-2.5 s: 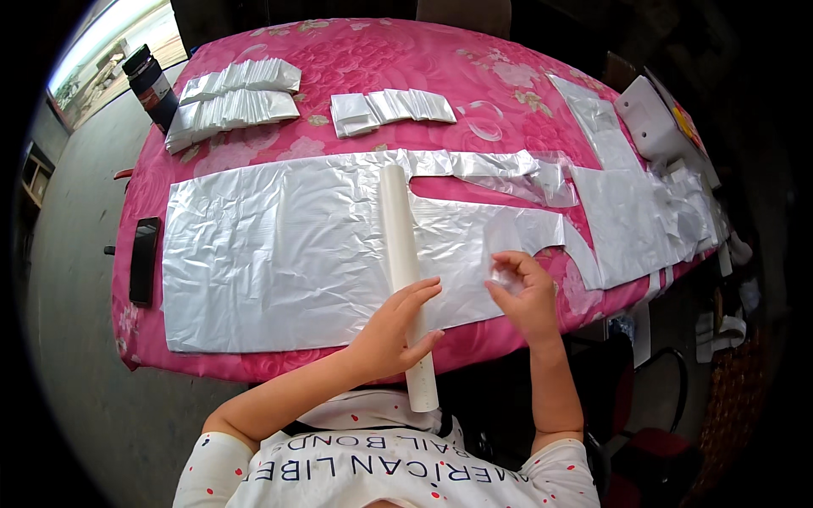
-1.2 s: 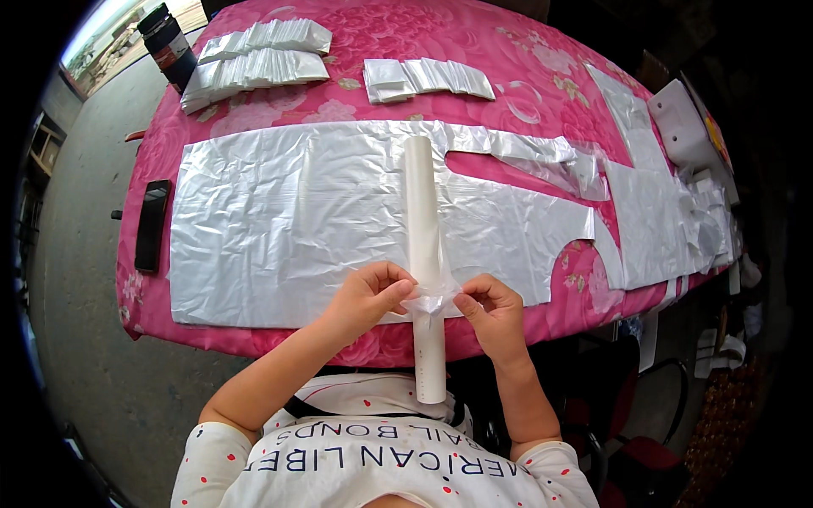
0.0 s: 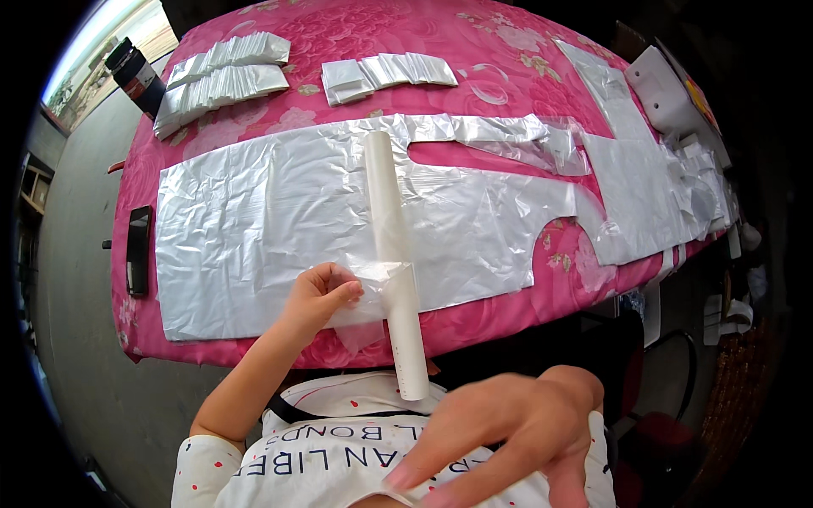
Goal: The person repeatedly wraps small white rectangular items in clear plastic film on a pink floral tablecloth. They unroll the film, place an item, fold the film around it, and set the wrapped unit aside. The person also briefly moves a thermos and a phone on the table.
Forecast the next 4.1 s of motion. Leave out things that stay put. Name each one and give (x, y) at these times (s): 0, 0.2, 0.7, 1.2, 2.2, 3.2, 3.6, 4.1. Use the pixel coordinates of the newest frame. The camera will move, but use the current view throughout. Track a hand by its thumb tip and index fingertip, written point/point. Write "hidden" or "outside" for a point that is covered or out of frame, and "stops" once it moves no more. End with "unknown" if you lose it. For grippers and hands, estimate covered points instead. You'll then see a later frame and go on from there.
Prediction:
white plastic tube: (395, 260) (395, 260) (395, 260) (404, 263) (417, 259) (409, 255) stops
translucent white plastic bag: (349, 229) (354, 224) (353, 224) (347, 226) (346, 220) (318, 225) (333, 222) (341, 221)
left hand: (362, 284)/(360, 283) (364, 290)/(363, 291) (366, 298)/(362, 298) (333, 296)/(332, 296) (393, 262)/(391, 215) stops
right hand: (582, 504)/(462, 476) outside outside (409, 370)/(438, 362) (424, 364)/(439, 355) (417, 206)/(417, 200) (423, 136)/(408, 151) (601, 114)/(590, 102)

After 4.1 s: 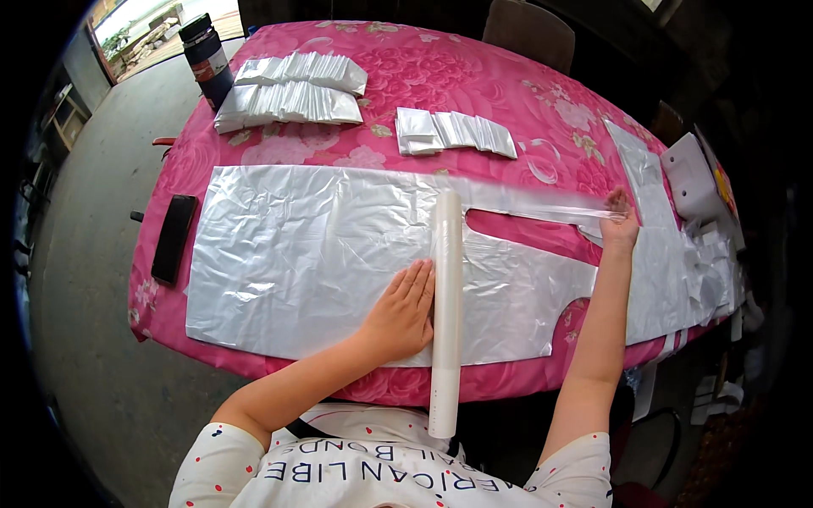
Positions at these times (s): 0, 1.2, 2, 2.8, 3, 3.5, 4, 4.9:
white plastic tube: (447, 311) (447, 311) (447, 311) (444, 314) (412, 309) (278, 303) (228, 287) (267, 288)
translucent white plastic bag: (379, 264) (346, 263) (328, 269) (326, 271) (312, 272) (261, 270) (228, 252) (263, 222)
left hand: (426, 316)/(431, 271) (432, 315)/(435, 279) (314, 332)/(308, 304) (285, 317)/(287, 297) (272, 324)/(271, 303) (229, 356)/(224, 336) (249, 381)/(218, 354) (246, 417)/(293, 410)
right hand: (629, 199)/(622, 185) (368, 244)/(370, 194) (352, 277)/(363, 269) (453, 373)/(454, 329) (402, 381)/(389, 337) (292, 319)/(277, 282) (197, 298)/(193, 263) (237, 289)/(234, 258)

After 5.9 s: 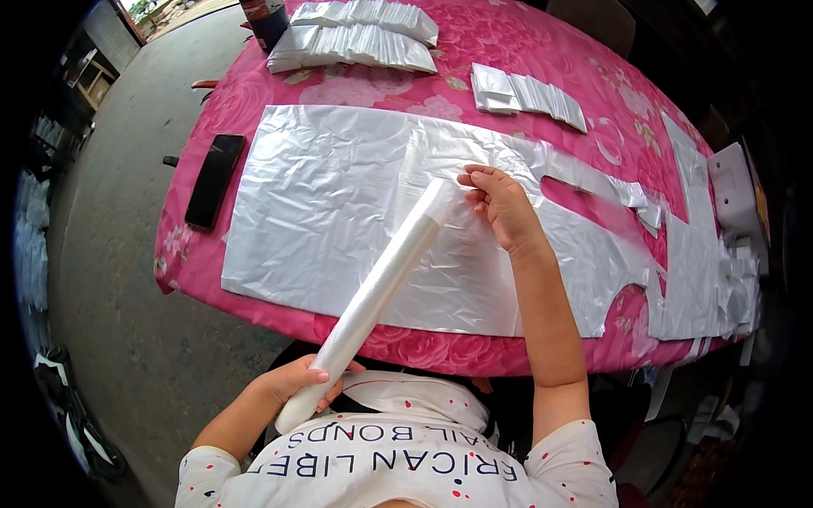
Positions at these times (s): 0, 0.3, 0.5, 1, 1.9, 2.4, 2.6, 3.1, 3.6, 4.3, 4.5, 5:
white plastic tube: (371, 302) (371, 304) (371, 308) (350, 359) (436, 279) (515, 224) (553, 217) (468, 204) (477, 165) stops
translucent white plastic bag: (400, 260) (401, 260) (401, 266) (503, 238) (452, 222) (441, 244) (442, 245) (439, 245) (438, 249) (444, 269) (451, 221) (447, 226)
left hand: (327, 376)/(359, 371) (330, 380)/(359, 370) (330, 382)/(360, 370) (290, 395)/(303, 380) (421, 376)/(441, 318) (431, 387)/(448, 332) (426, 379)/(450, 326) (421, 362)/(447, 333) (400, 347)/(426, 328) (418, 303)/(438, 261) (427, 265)/(425, 224) (440, 288)/(444, 237)
right hand: (475, 173)/(466, 170) (445, 198)/(443, 204) (453, 202)/(454, 207) (570, 169)/(568, 172) (504, 150)/(508, 138) (522, 249)/(529, 213) (553, 244)/(565, 209) (477, 226)/(470, 191) (465, 266)/(445, 240) (460, 287)/(451, 270) (461, 250)/(461, 254) (460, 257)/(471, 229)

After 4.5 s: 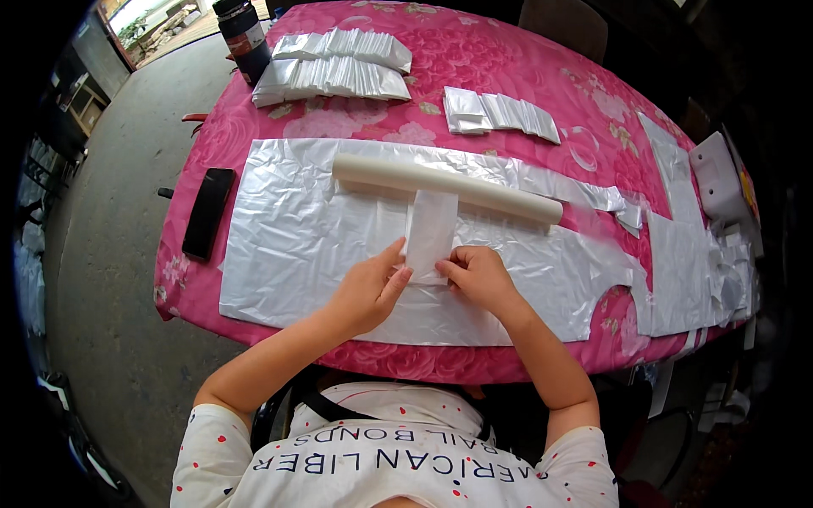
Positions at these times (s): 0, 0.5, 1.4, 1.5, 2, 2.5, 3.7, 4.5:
translucent white plastic bag: (431, 241) (428, 246) (422, 287) (419, 271) (417, 260) (426, 263) (348, 378) (455, 112)
left hand: (410, 285)/(406, 246) (425, 305)/(425, 257) (399, 323)/(413, 296) (401, 308)/(405, 274) (400, 270)/(398, 227) (446, 303)/(424, 235) (356, 387)/(353, 370) (452, 104)/(442, 116)
right hand: (442, 268)/(443, 271) (441, 275)/(451, 247) (442, 305)/(434, 296) (440, 291)/(437, 286) (430, 262)/(442, 280) (434, 267)/(442, 279) (372, 367)/(372, 356) (536, 126)/(548, 133)

